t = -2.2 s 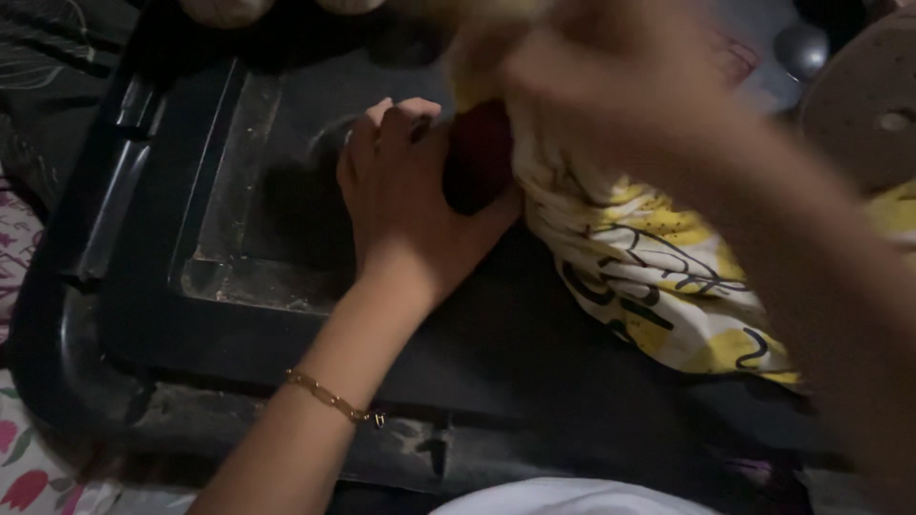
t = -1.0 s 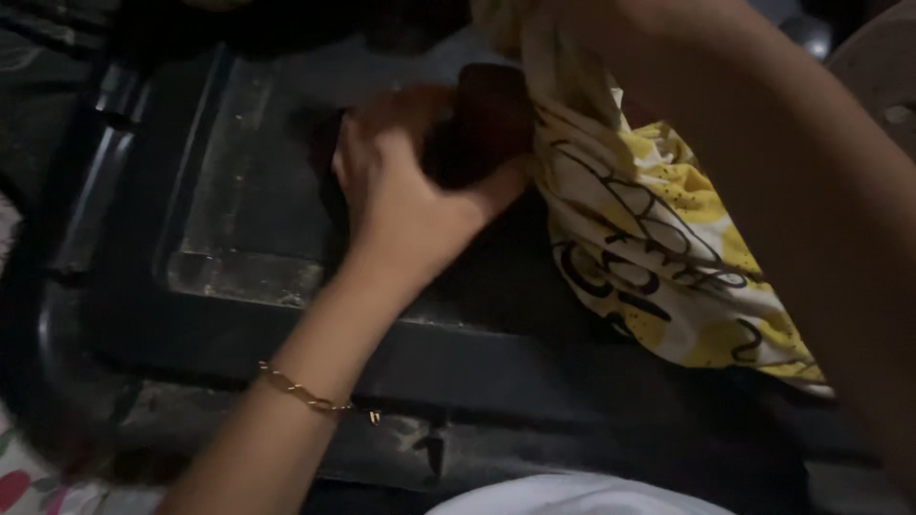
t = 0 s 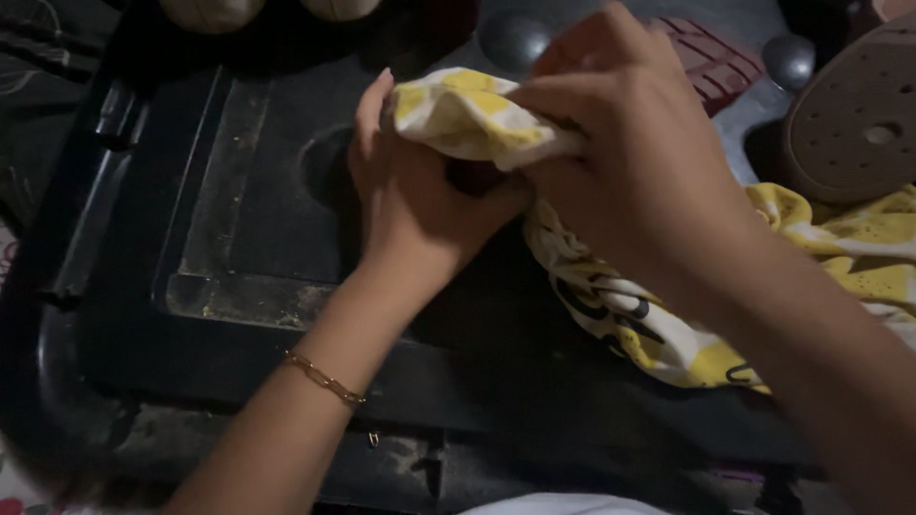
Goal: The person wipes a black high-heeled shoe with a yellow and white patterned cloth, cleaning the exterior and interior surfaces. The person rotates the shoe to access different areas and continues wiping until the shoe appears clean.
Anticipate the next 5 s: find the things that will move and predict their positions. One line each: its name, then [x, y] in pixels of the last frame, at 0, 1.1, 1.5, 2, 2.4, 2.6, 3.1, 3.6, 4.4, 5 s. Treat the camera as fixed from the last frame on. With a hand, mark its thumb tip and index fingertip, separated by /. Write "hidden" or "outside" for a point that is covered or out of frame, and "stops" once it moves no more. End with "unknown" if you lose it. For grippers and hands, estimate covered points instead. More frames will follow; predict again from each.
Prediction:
maroon block-heeled sandal: [694, 69] [662, 85] [673, 90] [519, 146] [523, 121] [505, 132] [535, 65] [526, 96] [543, 118] outside
yellow and white patterned cloth: [687, 315] [660, 302] [743, 258] [691, 269] [681, 270] [668, 276] [757, 268] [792, 282] [853, 311] [735, 295]
left hand: [529, 185]/[467, 94] [524, 174]/[463, 89] [515, 150]/[460, 73] [418, 125]/[429, 198] [500, 194]/[381, 114] [467, 152]/[438, 176] [372, 117]/[431, 138] [455, 250]/[405, 184] [502, 302]/[494, 171] [710, 58]/outside
right hand: [540, 154]/[516, 103] [469, 126]/[484, 77] [525, 80]/[529, 27] [708, 25]/[704, 27] [681, 81]/[677, 48] [640, 99]/[641, 51] [496, 187]/[465, 104] [485, 274]/[432, 181] [523, 262]/[489, 201] [766, 227]/[734, 190]

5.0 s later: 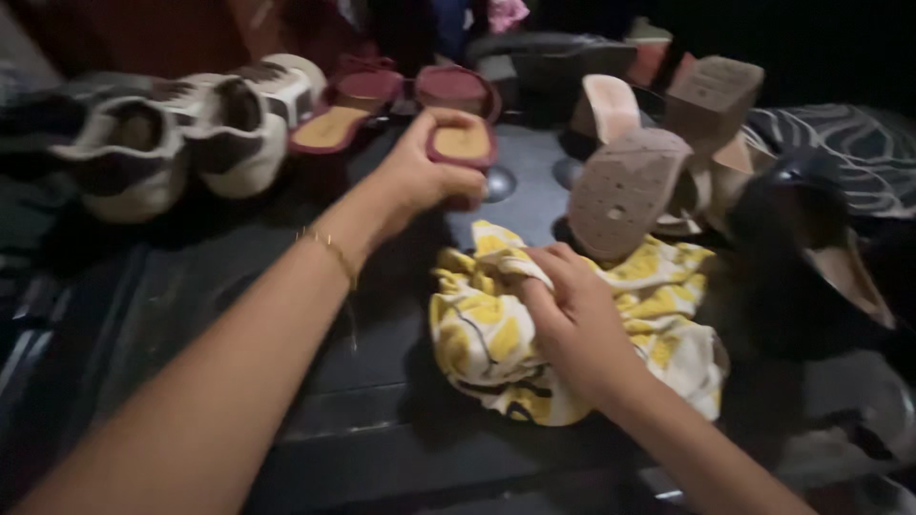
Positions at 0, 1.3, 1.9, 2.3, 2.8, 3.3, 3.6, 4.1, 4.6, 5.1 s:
maroon block-heeled sandal: [458, 126] [421, 115] stops
black high-heeled shoe: [816, 250] [816, 250] [417, 193] [367, 225] [345, 229] [357, 237] [385, 225] [319, 277] [376, 254] [323, 285]
yellow and white patterned cloth: [530, 336] [504, 316] [613, 305] [590, 308] [572, 321] [583, 317] [537, 328] [542, 320] [510, 343] [547, 322]
left hand: [481, 188]/[471, 125] [848, 366]/[785, 256] [287, 161]/[341, 158] [304, 234]/[286, 228] [237, 243]/[262, 252] [308, 269]/[240, 244] [341, 325]/[242, 248] [359, 363]/[228, 237] [361, 340]/[236, 249] [353, 352]/[216, 247]
right hand: [529, 286]/[512, 266] [525, 290]/[509, 258] [651, 178]/[641, 200] [441, 226]/[418, 175] [384, 271]/[376, 216] [432, 255]/[416, 181] [296, 319]/[251, 253] [376, 266]/[320, 222] [264, 342]/[201, 283] [377, 274]/[333, 234]

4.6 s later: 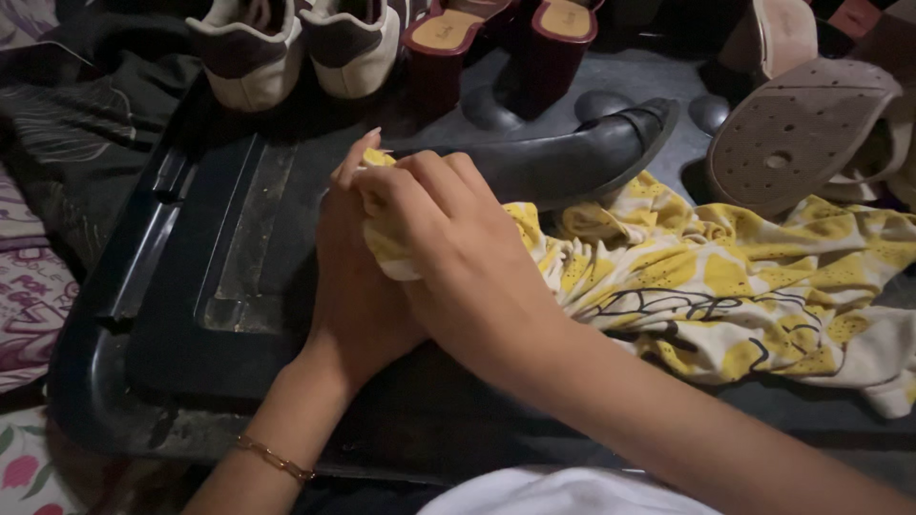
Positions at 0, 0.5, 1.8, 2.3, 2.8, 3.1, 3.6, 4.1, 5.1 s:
black high-heeled shoe: [518, 172] [443, 203] [477, 169] [385, 150] [314, 128] [317, 140] [333, 138] [340, 149] [331, 161]
yellow and white patterned cloth: [687, 286] [722, 271] [771, 278] [678, 270] [722, 267] [689, 262] [721, 269] [684, 274] [686, 265]
left hand: [483, 264]/[387, 142] [465, 277]/[349, 146] [459, 277]/[366, 130] [208, 185]/[226, 38] [477, 125]/[468, 137] [474, 118]/[454, 105] [476, 122]/[465, 112] [478, 121]/[455, 91] [474, 152]/[445, 88]
right hand: [401, 247]/[356, 171] [515, 194]/[481, 141] [641, 178]/[628, 112] [652, 155]/[650, 132] [496, 172]/[501, 140] [494, 226]/[499, 186] [516, 163]/[519, 125] [486, 213]/[472, 182] [488, 233]/[504, 219]

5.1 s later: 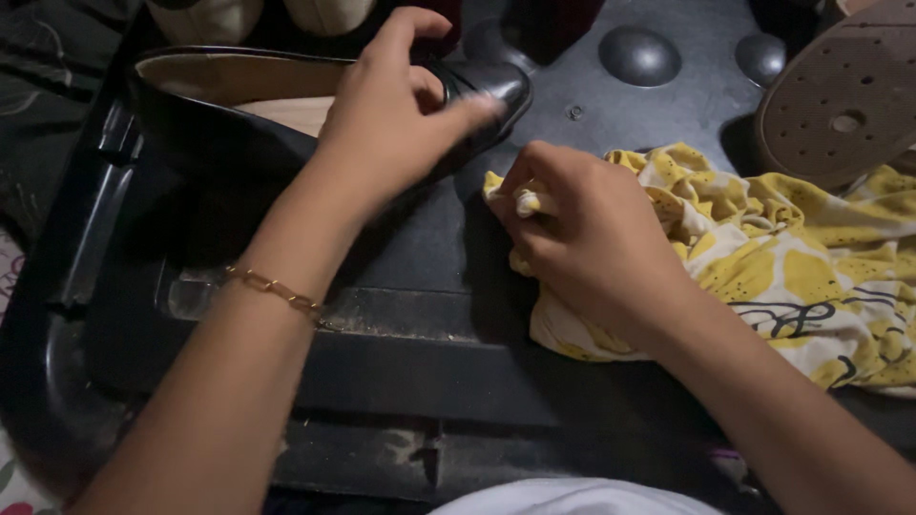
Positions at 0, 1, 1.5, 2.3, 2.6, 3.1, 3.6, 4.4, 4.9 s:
black high-heeled shoe: [303, 122] [314, 123] [319, 124] [372, 189] [498, 102] [423, 174] [422, 192] [440, 164] [453, 163]
yellow and white patterned cloth: [737, 265] [665, 271] [744, 246] [677, 285] [645, 283] [651, 281] [642, 279] [631, 270] [649, 276]
left hand: [478, 112]/[443, 27] [504, 112]/[439, 44] [488, 139]/[456, 41] [526, 169]/[535, 144] [450, 128]/[441, 76] [443, 94]/[415, 106] [453, 94]/[416, 97] [456, 97]/[416, 97] [467, 102]/[420, 98]
right hand: [494, 216]/[513, 198] [555, 154]/[530, 105] [542, 139]/[523, 80] [606, 78]/[591, 26] [574, 97]/[567, 55] [494, 63]/[478, 44] [562, 56]/[545, 35] [509, 26]/[499, 22] [533, 36]/[534, 26]

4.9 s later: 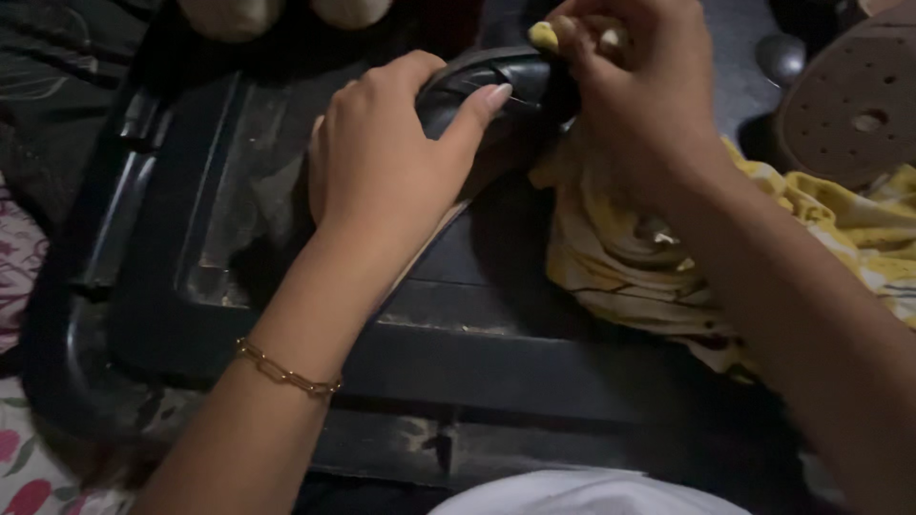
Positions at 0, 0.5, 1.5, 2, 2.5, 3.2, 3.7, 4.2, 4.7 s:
black high-heeled shoe: [479, 154] [462, 168] [542, 144] [555, 152] [559, 155] [576, 111] [535, 149] [536, 181] [537, 177]
yellow and white patterned cloth: [673, 272] [669, 261] [697, 252] [714, 247] [728, 247] [762, 247] [707, 287] [791, 252] [784, 234]
left hand: [498, 93]/[448, 90] [494, 98]/[442, 71] [557, 255]/[424, 101] [560, 265]/[454, 101] [560, 270]/[459, 98] [542, 247]/[432, 94] [543, 244]/[423, 98] [559, 255]/[447, 108] [560, 256]/[450, 109]
right hand: [564, 30]/[564, 19] [606, 60]/[597, 77] unknown

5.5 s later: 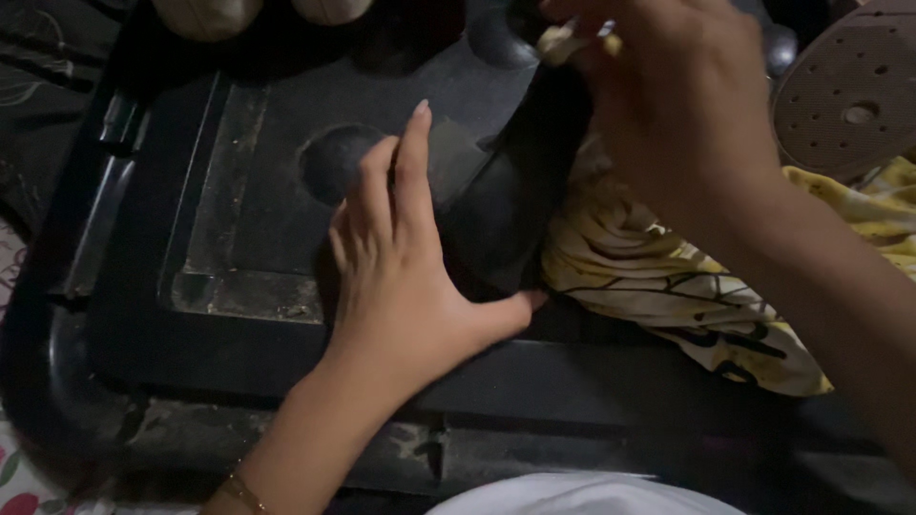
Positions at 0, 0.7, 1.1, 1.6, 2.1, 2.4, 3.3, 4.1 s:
black high-heeled shoe: [527, 160] [516, 169] [527, 160] [506, 156] [511, 161] [477, 202] [501, 164] [508, 151]
yellow and white patterned cloth: [687, 279] [680, 271] [675, 273] [674, 270] [672, 266] [739, 234] [755, 239] [688, 289]
left hand: [528, 294]/[415, 105] [529, 298]/[404, 109] [528, 292]/[413, 114] [531, 274]/[402, 112] [531, 284]/[406, 115] [533, 294]/[405, 119] [524, 277]/[379, 119] [529, 272]/[387, 126]
right hand: [603, 43]/[560, 23] [578, 45]/[569, 57] outside/[638, 17] unknown

